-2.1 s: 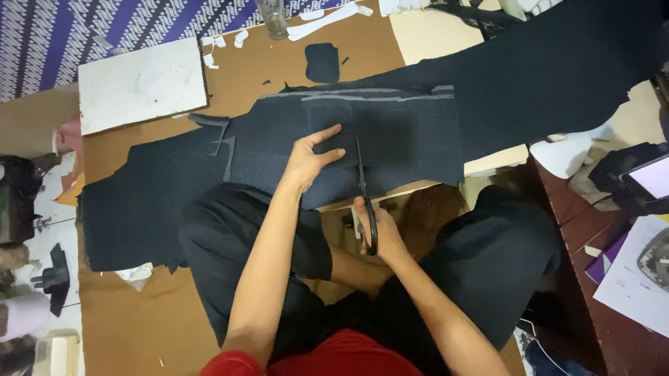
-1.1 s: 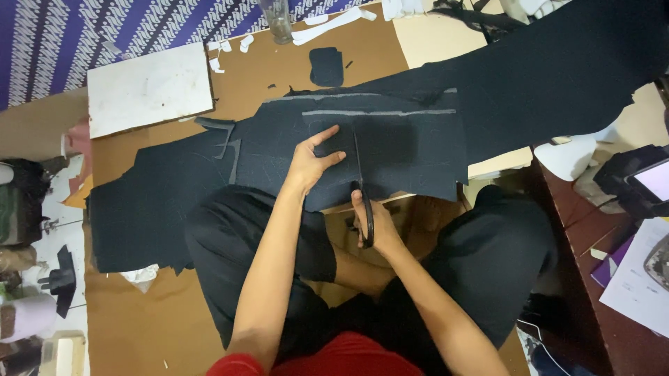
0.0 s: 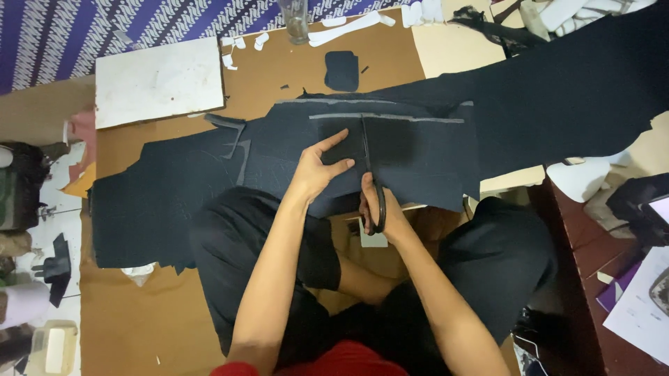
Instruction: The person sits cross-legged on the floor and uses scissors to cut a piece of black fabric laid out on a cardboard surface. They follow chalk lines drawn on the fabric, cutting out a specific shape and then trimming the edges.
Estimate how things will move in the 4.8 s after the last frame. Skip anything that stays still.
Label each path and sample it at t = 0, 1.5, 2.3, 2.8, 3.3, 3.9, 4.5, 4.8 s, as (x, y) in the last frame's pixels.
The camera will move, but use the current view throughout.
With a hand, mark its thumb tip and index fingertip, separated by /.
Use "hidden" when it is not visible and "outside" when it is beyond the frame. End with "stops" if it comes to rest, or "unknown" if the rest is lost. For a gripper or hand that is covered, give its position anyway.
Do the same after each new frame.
large black-handled scissors: (370, 170) (383, 195) (380, 186) (381, 185) (380, 184) (388, 175) (397, 167) (399, 166)
black fabric panel with grey edge: (395, 163) (422, 167) stops
small black fabric piece: hidden (327, 88) (356, 120) (354, 120) (353, 120) (364, 136) (370, 144) (372, 142)
narrow grey-edged fabric strip: hidden hidden hidden hidden hidden (406, 127) (412, 142) (412, 142)
left hand: (355, 163)/(348, 133) (333, 107)/(321, 91) (366, 137)/(359, 124) (369, 138)/(362, 121) (366, 146)/(361, 134) (373, 161)/(363, 144) (380, 166)/(371, 144) (376, 169)/(371, 149)
right hand: (365, 169)/(357, 213) (376, 217)/(366, 216) (375, 205)/(362, 212) (369, 202)/(367, 218) (363, 203)/(366, 222) (375, 194)/(373, 214) (390, 191)/(379, 210) (393, 190)/(379, 210)

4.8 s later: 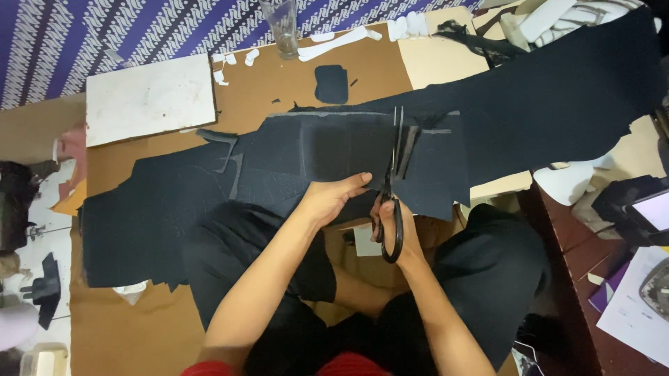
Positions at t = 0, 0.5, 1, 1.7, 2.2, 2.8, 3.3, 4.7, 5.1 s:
large black-handled scissors: (391, 175) (379, 189) (374, 191) (368, 204) (369, 207) (373, 204) (378, 201) (369, 200) (366, 203)
small black fabric piece: (364, 153) (342, 143) (340, 144) (330, 150) (331, 150) (339, 158) (351, 142) (342, 147) (338, 148)
left hand: (368, 179)/(363, 160) (358, 155)/(351, 144) (353, 159)/(344, 142) (346, 157)/(342, 138) (347, 160)/(346, 139) (351, 177)/(355, 149) (353, 155)/(328, 113) (357, 161)/(344, 120) (351, 161)/(341, 118)
right hand: (385, 200)/(373, 219) (371, 209)/(363, 230) (366, 214)/(362, 231) (364, 227)/(367, 249) (365, 231)/(368, 254) (365, 226)/(365, 248) (369, 225)/(361, 245) (366, 223)/(361, 240) (361, 223)/(363, 244)

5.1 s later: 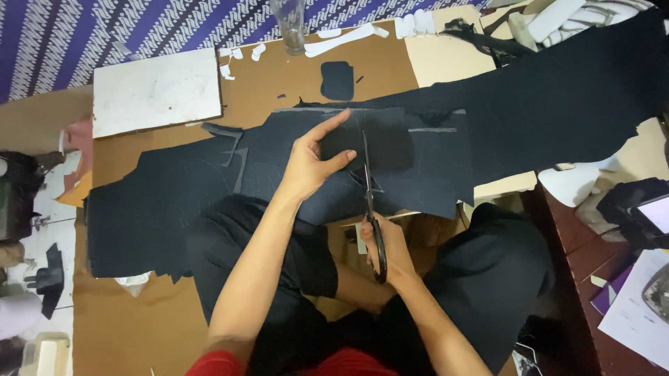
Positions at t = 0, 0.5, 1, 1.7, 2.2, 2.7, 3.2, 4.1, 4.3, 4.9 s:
large black-handled scissors: (369, 198) (369, 194) (372, 183) (368, 180) (396, 176) (390, 176) (403, 175) (443, 147) (419, 150) (370, 203)
small black fabric piece: (343, 142) (345, 145) (349, 148) (343, 143) (331, 119) (333, 78) stops
small black fabric piece: hidden hidden (394, 149) (374, 143) (374, 143) (374, 143) (371, 136) (406, 159) (385, 150) (355, 143)
left hand: (355, 156)/(346, 112) (358, 160)/(353, 116) (362, 165)/(360, 122) (355, 154)/(352, 114) (324, 124)/(319, 131) (334, 94)/(330, 96) (372, 151)/(341, 132) (366, 178)/(369, 148) (381, 163)/(381, 144) (366, 159)/(361, 129)
right hand: (363, 219)/(365, 240) (362, 217)/(359, 235) (366, 204)/(364, 224) (358, 201)/(363, 227) (389, 188)/(375, 217) (384, 189)/(372, 225) (395, 189)/(377, 218) (391, 175)/(403, 175) (385, 176)/(393, 177) (361, 221)/(356, 235)

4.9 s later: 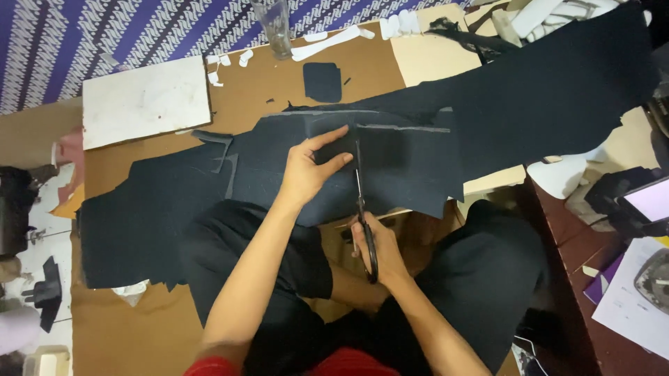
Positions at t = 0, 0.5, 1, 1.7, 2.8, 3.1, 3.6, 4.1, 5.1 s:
large black-handled scissors: (361, 203) (361, 198) (361, 198) (360, 198) (378, 186) (379, 184) (380, 188) (372, 187) (364, 203)
small black fabric piece: (332, 144) (331, 143) (329, 143) (327, 136) (355, 164) (353, 163) (352, 148) (340, 147) (321, 152)
left hand: (354, 159)/(348, 130) (354, 161)/(348, 132) (354, 160)/(348, 131) (350, 156)/(344, 126) (371, 184)/(367, 146) (367, 183)/(367, 143) (339, 151)/(330, 120) (355, 160)/(350, 148) (337, 161)/(336, 148)
right hand: (352, 221)/(349, 236) (353, 216)/(347, 226) (352, 219)/(352, 235) (351, 223)/(355, 236) (370, 206)/(364, 223) (377, 204)/(365, 223) (373, 209)/(364, 227) (365, 211)/(356, 219) (358, 223)/(361, 244)

